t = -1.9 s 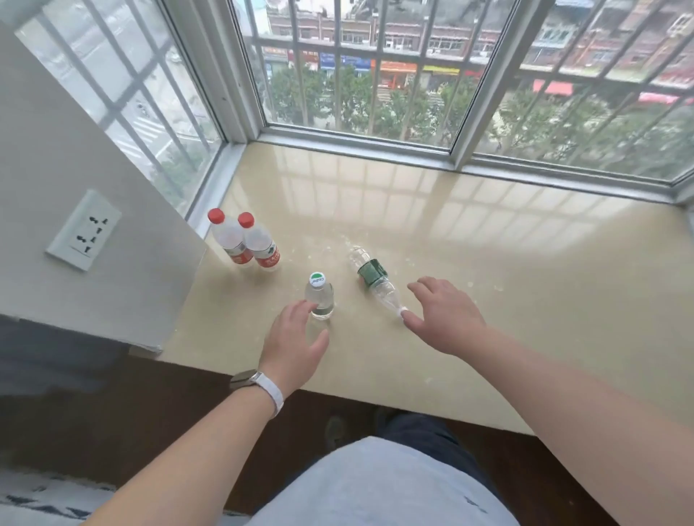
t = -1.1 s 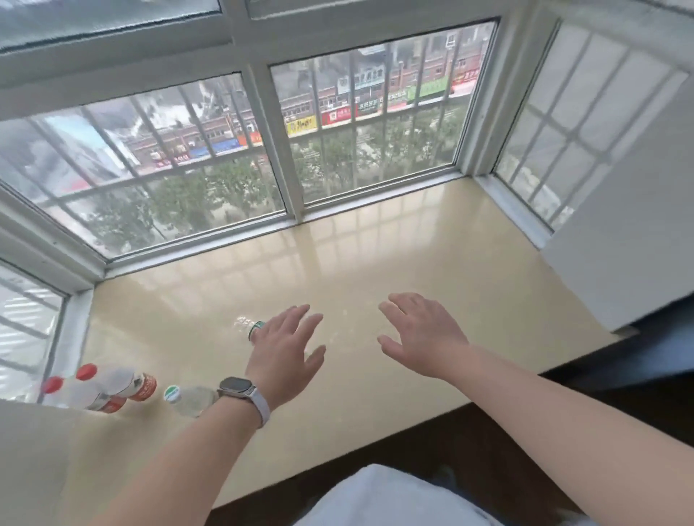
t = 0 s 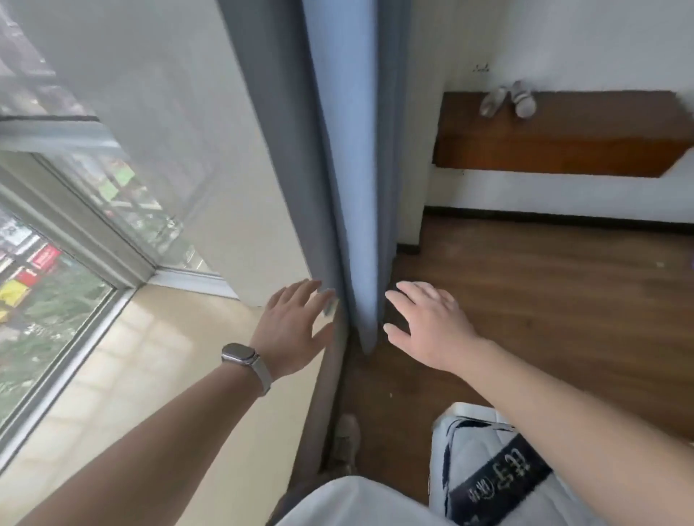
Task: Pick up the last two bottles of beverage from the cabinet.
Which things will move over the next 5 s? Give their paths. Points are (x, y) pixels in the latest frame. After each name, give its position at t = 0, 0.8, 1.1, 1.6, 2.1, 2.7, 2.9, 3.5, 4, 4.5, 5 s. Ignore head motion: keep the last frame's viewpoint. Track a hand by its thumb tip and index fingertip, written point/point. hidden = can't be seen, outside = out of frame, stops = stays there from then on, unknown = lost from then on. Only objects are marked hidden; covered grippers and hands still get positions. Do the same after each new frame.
white-capped tea bottle: (493, 102) (493, 102) (493, 102) (493, 102) (493, 102) (493, 102) (493, 102) (493, 102) (496, 98) (495, 101) (484, 90)
red-capped water bottle: (523, 100) (523, 100) (523, 100) (523, 100) (523, 100) (523, 100) (523, 100) (523, 100) (521, 98) (517, 112) (501, 99)
left hand: (330, 325)/(330, 293) (436, 207)/(443, 188) (468, 181)/(472, 162) (527, 134)/(527, 124) (549, 100)/(547, 92) (529, 68)/(529, 63) (516, 67)/(515, 64) (502, 78)/(500, 77) (509, 88)/(494, 85) (505, 91)/(490, 88) (497, 71)/(479, 77)
right hand: (387, 329)/(393, 304) (478, 217)/(495, 200) (502, 196)/(517, 184) (567, 141)/(572, 134) (592, 101)/(596, 93) (567, 65)/(573, 67) (552, 62)/(558, 61) (531, 75)/(533, 75) (526, 82)/(532, 83) (517, 97)/(523, 102) (504, 85)/(504, 88)

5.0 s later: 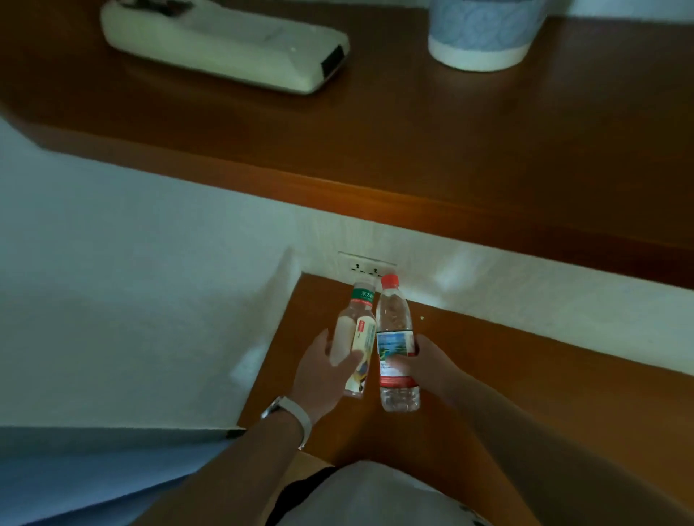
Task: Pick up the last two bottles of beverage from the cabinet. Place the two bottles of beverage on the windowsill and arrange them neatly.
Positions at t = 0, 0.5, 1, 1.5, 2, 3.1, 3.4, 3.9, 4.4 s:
white-capped tea bottle: (354, 338) (302, 372) outside outside outside hidden hidden hidden hidden
red-capped water bottle: (397, 345) (345, 349) (264, 498) outside outside hidden hidden hidden hidden
left hand: (360, 348)/(335, 328) (310, 399)/(288, 377) outside outside outside unknown
right hand: (385, 360)/(394, 348) (333, 386)/(335, 352) outside outside outside unknown

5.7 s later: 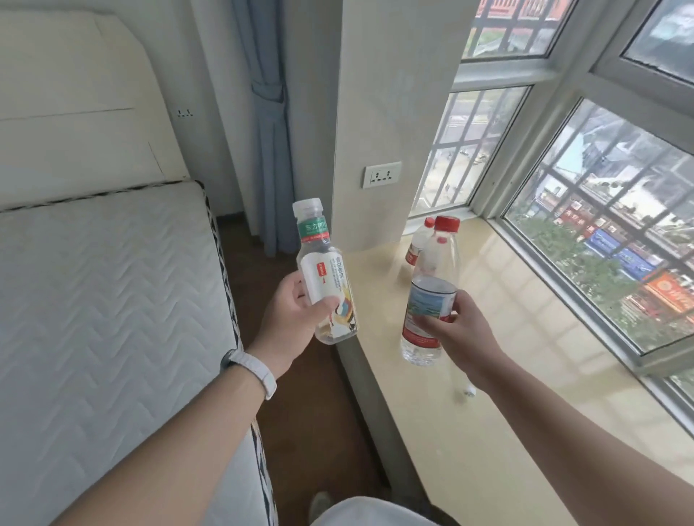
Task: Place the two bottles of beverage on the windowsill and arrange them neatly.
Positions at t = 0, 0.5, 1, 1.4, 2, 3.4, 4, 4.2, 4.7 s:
white-capped tea bottle: (324, 278) (339, 208) (388, 159) (416, 158) (418, 169) (403, 236) (400, 244) stops
red-capped water bottle: (429, 294) (407, 228) (416, 193) (445, 196) (448, 205) (417, 262) stops
left hand: (336, 298)/(320, 276) (340, 240)/(327, 219) (385, 194)/(374, 177) (406, 192)/(401, 173) (411, 202)/(412, 185) (397, 262)/(396, 246) (400, 268)/(392, 253) (398, 272)/(392, 255) (374, 265)/(378, 257)
right hand: (414, 317)/(429, 300) (392, 248)/(405, 235) (400, 212)/(413, 204) (426, 212)/(443, 206) (430, 220)/(448, 219) (402, 266)/(418, 271) (402, 266)/(418, 273) (401, 268)/(419, 275) (396, 283)/(410, 289)

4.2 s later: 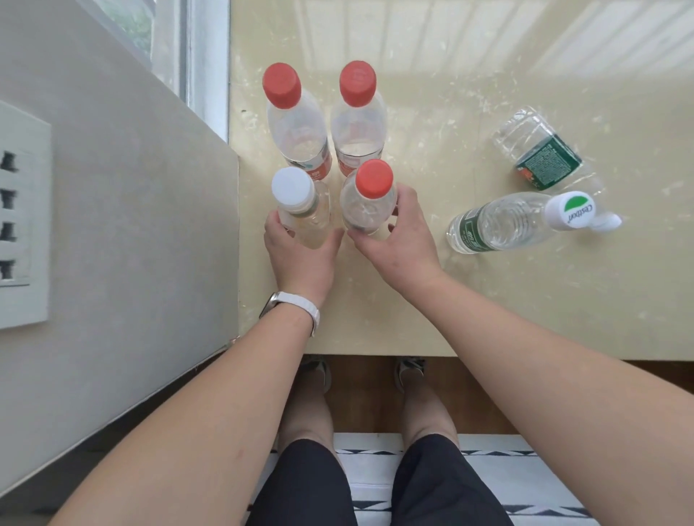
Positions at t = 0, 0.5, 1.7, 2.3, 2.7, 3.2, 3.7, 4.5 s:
green-label water bottle: (513, 222) (513, 222) (513, 222) (504, 222) (484, 246) (375, 301) (284, 290) (279, 274)
green-label water bottle: (554, 167) (554, 167) (554, 167) (564, 168) (570, 186) (520, 267) (398, 301) (356, 279)
left hand: (342, 226)/(285, 211) (319, 287)/(292, 258) (497, 254)/(463, 209) (516, 247)/(477, 214) (505, 267)/(464, 232) (407, 317)/(355, 290) (322, 303)/(273, 285) (316, 288)/(276, 263)
right hand: (349, 227)/(378, 192) (394, 269)/(405, 232) (578, 258)/(594, 212) (568, 221)/(587, 179) (576, 237)/(601, 198) (543, 297)/(552, 247) (411, 301)/(416, 262) (339, 293)/(356, 250)

